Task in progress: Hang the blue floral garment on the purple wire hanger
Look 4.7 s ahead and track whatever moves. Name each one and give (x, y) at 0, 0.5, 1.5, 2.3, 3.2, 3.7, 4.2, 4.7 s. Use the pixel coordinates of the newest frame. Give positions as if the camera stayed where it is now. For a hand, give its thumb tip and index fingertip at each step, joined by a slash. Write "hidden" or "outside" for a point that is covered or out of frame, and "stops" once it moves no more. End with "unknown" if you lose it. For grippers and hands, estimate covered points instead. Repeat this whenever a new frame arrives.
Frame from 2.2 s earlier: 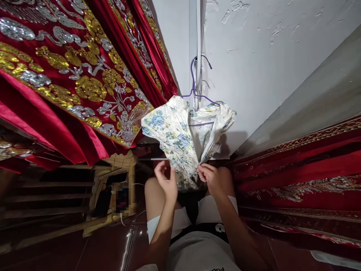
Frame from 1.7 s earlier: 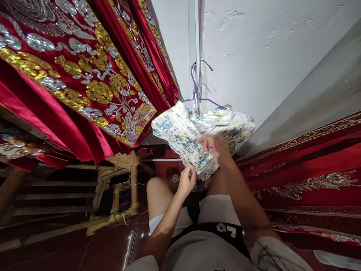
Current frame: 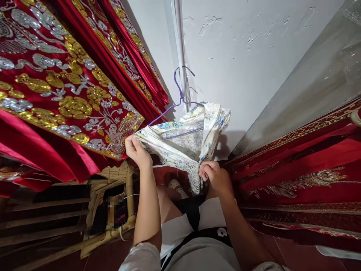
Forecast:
blue floral garment: (189, 142) (196, 145) (190, 182) (187, 168) (193, 153) (194, 153) (199, 148) (196, 147)
purple wire hanger: (182, 111) (182, 111) (182, 111) (182, 111) (189, 113) (189, 111) (185, 110) (181, 111)
right hand: (202, 169)/(201, 176) (200, 172)/(201, 180) (191, 184)/(193, 177) (203, 138)/(201, 140) (228, 131)/(232, 110) (227, 117)/(231, 102) unknown

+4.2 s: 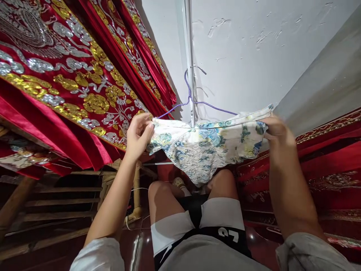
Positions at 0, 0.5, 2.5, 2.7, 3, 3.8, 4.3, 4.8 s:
blue floral garment: (203, 146) (200, 145) (183, 159) (195, 136) (185, 147) (187, 145) (193, 139) (195, 143)
purple wire hanger: (191, 109) (187, 110) hidden (217, 88) (187, 108) (193, 106) stops
left hand: (154, 126)/(152, 117) (154, 125)/(155, 125) unknown

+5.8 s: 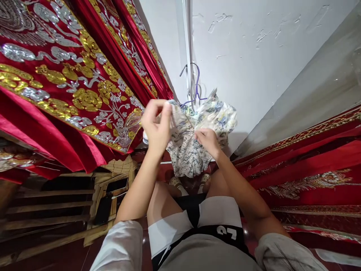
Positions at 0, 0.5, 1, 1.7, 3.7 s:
blue floral garment: (192, 135) (192, 146) (201, 175) (187, 161) (197, 146)
right hand: (196, 134)/(196, 141) (198, 163)/(198, 170) (203, 153)/(192, 163) unknown

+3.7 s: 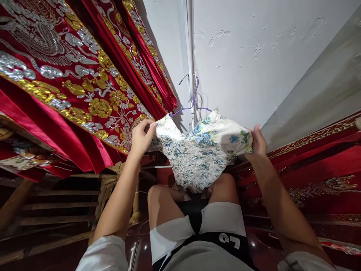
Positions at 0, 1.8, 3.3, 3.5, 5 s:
blue floral garment: (199, 149) (182, 151) (191, 144) (191, 141) (203, 160)
left hand: (156, 122)/(157, 124) (186, 173)/(186, 168) (197, 174)/(199, 179) (194, 160)/(194, 155) (193, 164)/(195, 167)
right hand: (247, 123)/(235, 131) (198, 167)/(199, 175) (193, 111)/(194, 122) (194, 120)/(194, 129) (205, 158)/(197, 166)

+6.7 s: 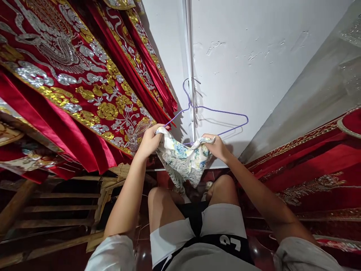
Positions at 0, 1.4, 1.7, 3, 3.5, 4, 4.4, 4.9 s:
blue floral garment: (185, 158) (199, 148) (200, 144) (188, 156) (182, 158) (182, 154) (185, 151) (184, 150)
purple wire hanger: (194, 120) (188, 113) (191, 107) hidden hidden (191, 115) stops
left hand: (163, 132)/(169, 129) (162, 126)/(164, 128) (159, 118)/(162, 118) unknown
right hand: (202, 142)/(202, 146) (237, 123)/(221, 138) (246, 115)/(240, 123) (225, 173)/(221, 173) (210, 177)/(208, 185) (198, 172)/(202, 179) (191, 173)/(200, 178) (198, 175)/(202, 186)

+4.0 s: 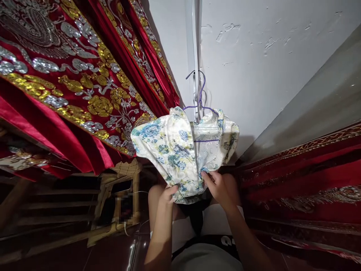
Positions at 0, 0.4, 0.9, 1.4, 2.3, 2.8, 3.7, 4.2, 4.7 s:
blue floral garment: (184, 154) (187, 151) (187, 150) (188, 143) (191, 150) (193, 142) (214, 175) (207, 171) (219, 218)
left hand: (183, 178)/(186, 172) (182, 173)/(183, 167) (171, 170)/(168, 168) (196, 174)/(196, 179) (198, 127)/(199, 129) (150, 134)/(157, 137) (217, 168)/(220, 171) (211, 170)/(216, 164) (205, 207)/(214, 185)
right hand: (201, 173)/(205, 181) (194, 175)/(203, 181) (201, 177)/(206, 189) (200, 163)/(199, 170) (199, 132)/(198, 139) (202, 159)/(201, 166) unknown

